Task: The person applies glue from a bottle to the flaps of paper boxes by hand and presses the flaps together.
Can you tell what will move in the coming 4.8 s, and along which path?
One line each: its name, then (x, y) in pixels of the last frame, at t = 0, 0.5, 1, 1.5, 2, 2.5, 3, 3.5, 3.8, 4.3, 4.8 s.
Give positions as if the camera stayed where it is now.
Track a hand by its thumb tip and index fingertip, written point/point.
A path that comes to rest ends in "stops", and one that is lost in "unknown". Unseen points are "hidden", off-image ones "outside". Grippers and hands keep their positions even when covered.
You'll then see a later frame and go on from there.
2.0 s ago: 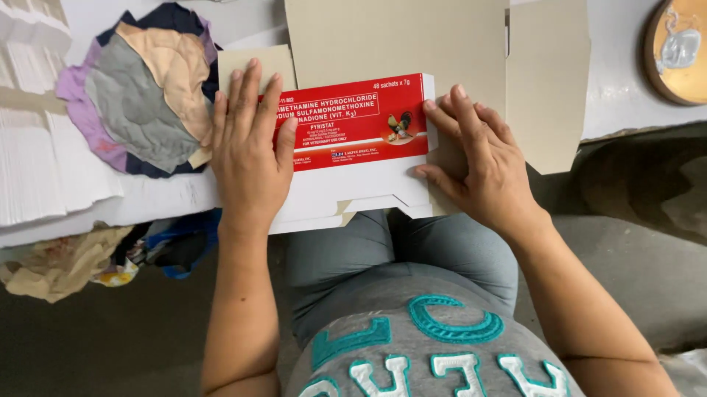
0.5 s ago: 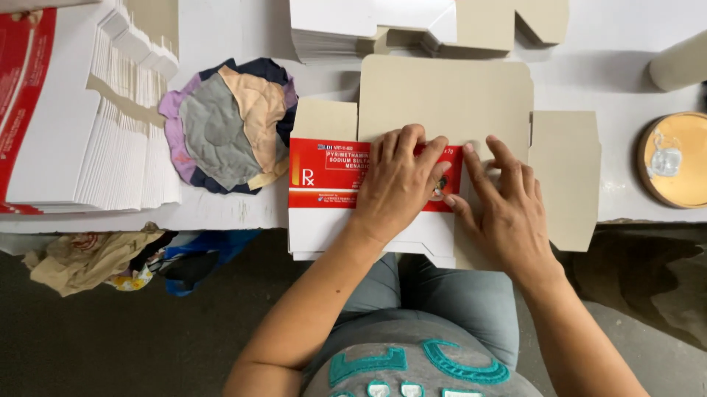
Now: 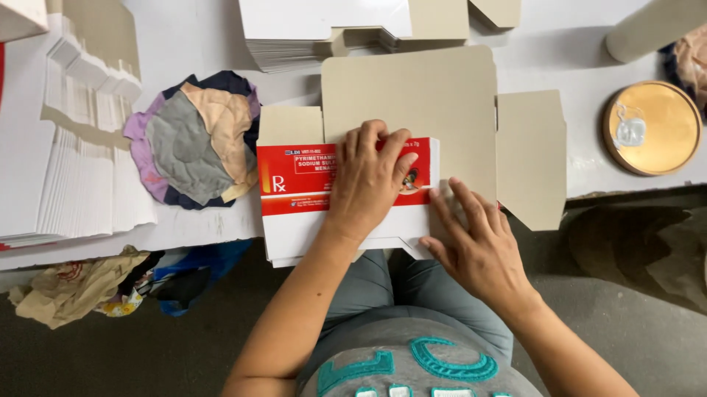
flat red and white carton: (400, 157) (400, 157) (400, 157) (387, 161) (384, 155) (383, 156) (387, 179) stops
flat red and white carton: hidden hidden hidden hidden hidden hidden outside outside outside (373, 6) (381, 11)
left hand: (416, 155)/(405, 135) (412, 152)/(401, 134) (407, 153)/(397, 133) (407, 159)/(400, 143) (414, 160)/(400, 135) (421, 168)/(406, 128) (436, 215)/(421, 135) (433, 219)/(417, 142) (433, 223)/(417, 142) (430, 220)/(414, 141) (437, 221)/(413, 149)
right hand: (424, 240)/(435, 192) (422, 246)/(432, 200) (479, 224)/(498, 185) (446, 199)/(465, 140) (438, 180)/(454, 131) (408, 212)/(458, 127) (443, 154)/(461, 87) (403, 50)/outside (399, 57)/outside (410, 96)/(389, 32) (359, 131)/(322, 74)

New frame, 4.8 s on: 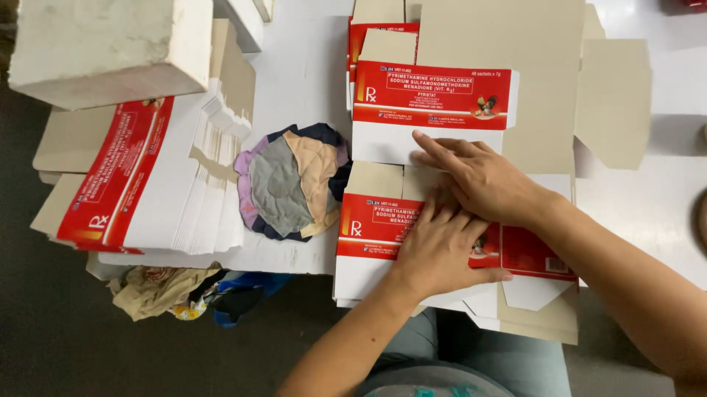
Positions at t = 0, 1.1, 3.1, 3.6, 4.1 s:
flat red and white carton: (486, 88) (483, 85) (678, 11) hidden hidden
left hand: (507, 282)/(489, 207) (509, 285)/(487, 218) (517, 286)/(511, 205) (524, 281)/(514, 202) (517, 281)/(513, 197)
right hand: (442, 184)/(420, 133) (443, 184)/(418, 132) outside unknown

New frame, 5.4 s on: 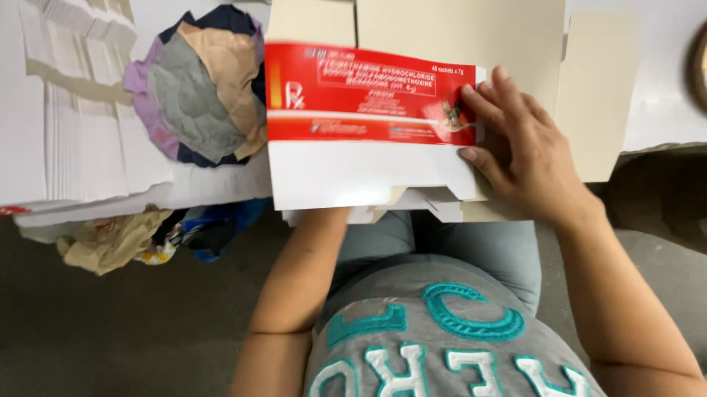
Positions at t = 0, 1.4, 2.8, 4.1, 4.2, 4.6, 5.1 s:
left hand: (335, 123)/(329, 74) (458, 81)/(445, 72) (463, 86)/(451, 74) (458, 81)/(448, 74) (458, 82)/(448, 73) (457, 86)/(446, 73) (452, 82)/(443, 72)
right hand: (461, 154)/(498, 72) (684, 96)/outside (490, 120)/(470, 78) (494, 188)/(473, 153) (497, 178)/(482, 139) (454, 143)/(470, 82) (599, 128)/(678, 66)

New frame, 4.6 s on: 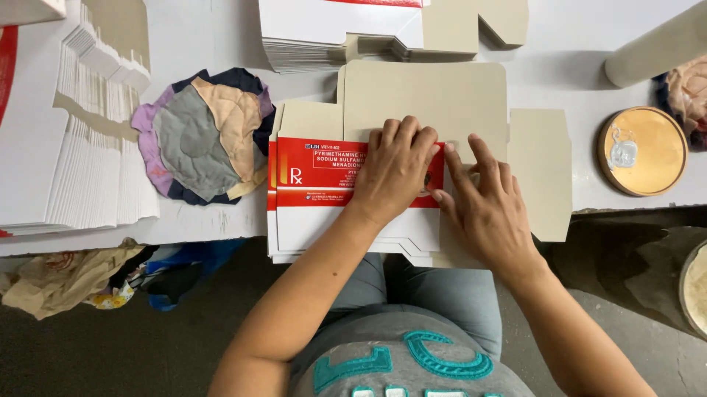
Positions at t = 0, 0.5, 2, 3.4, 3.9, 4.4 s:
flat red and white carton: (414, 163) (414, 163) (394, 156) (393, 159) hidden hidden
flat red and white carton: hidden hidden hidden outside (408, 157) (409, 161)
left hand: (438, 150)/(430, 139) (435, 147)/(428, 139) (436, 163)/(431, 131) (447, 207)/(446, 132) (370, 149)/(359, 92) (300, 130)/(297, 98)
right hand: (436, 195)/(450, 148) (547, 192)/(596, 151) (428, 214)/(467, 131) (425, 40)/outside (440, 209)/(442, 147) (425, 203)/(458, 134)

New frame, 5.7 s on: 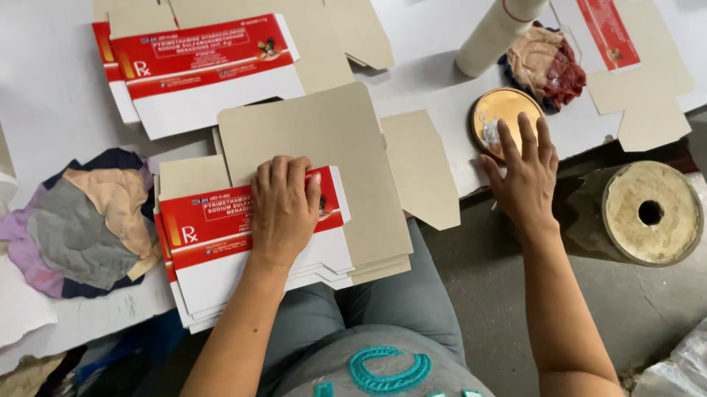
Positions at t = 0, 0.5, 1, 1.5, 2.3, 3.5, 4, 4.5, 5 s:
flat red and white carton: (300, 198) (300, 198) (300, 198) (300, 198) (300, 198) (286, 194) (286, 199) (292, 195) (283, 203)
left hand: (317, 178)/(306, 166) (322, 174)/(312, 164) (318, 179)/(310, 170) (316, 178)/(307, 170) (314, 178)/(307, 168) (325, 180)/(307, 167) (327, 178)/(311, 163) (332, 181)/(315, 167) (331, 183)/(310, 167)
right hand: (482, 158)/(502, 122) (477, 156)/(493, 127) (350, 202)/(325, 175) (355, 211)/(322, 185) (397, 231)/(377, 207) (324, 249)/(339, 153) (328, 242)/(343, 156) (331, 242)/(351, 153) (332, 238)/(344, 158)

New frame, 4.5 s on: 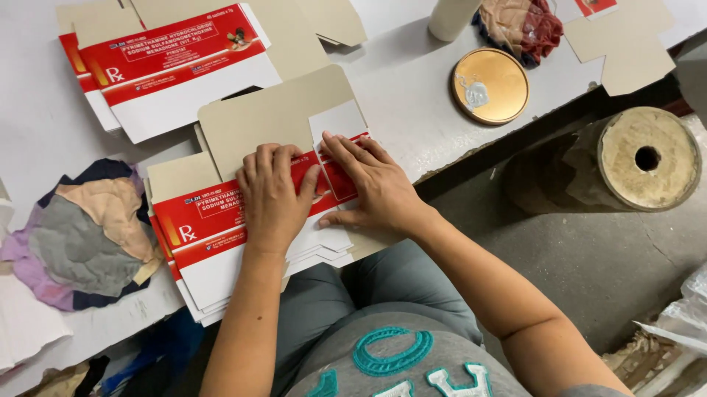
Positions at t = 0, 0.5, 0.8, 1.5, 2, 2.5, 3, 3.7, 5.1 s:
round multicolored cloth pad: (82, 235) (82, 235) (82, 235) (82, 235) (82, 235) (65, 238) (265, 216) (283, 256) (33, 235)
flat red and white carton: (276, 187) (270, 196) (266, 188) (263, 187) (266, 188) (265, 191) (265, 191) (265, 191) (264, 253)
stack of folded red and white cartons: (276, 201) (276, 201) (276, 201) (276, 201) (276, 201) (276, 201) (276, 201) (276, 201) (274, 257)
left hand: (315, 167)/(296, 155) (314, 170)/(290, 156) (310, 165)/(282, 153) (307, 165)/(280, 152) (310, 169)/(280, 154) (92, 223)/(60, 202) (310, 190)/(300, 156) (335, 229)/(328, 221) (212, 341)/(217, 323)
right hand: (321, 228)/(327, 135) (322, 224)/(322, 141) (316, 234)/(312, 138) (311, 231)/(308, 134) (315, 235)/(310, 137) (325, 199)/(312, 139) (338, 196)/(318, 137) (344, 184)/(317, 135) (329, 206)/(331, 130)

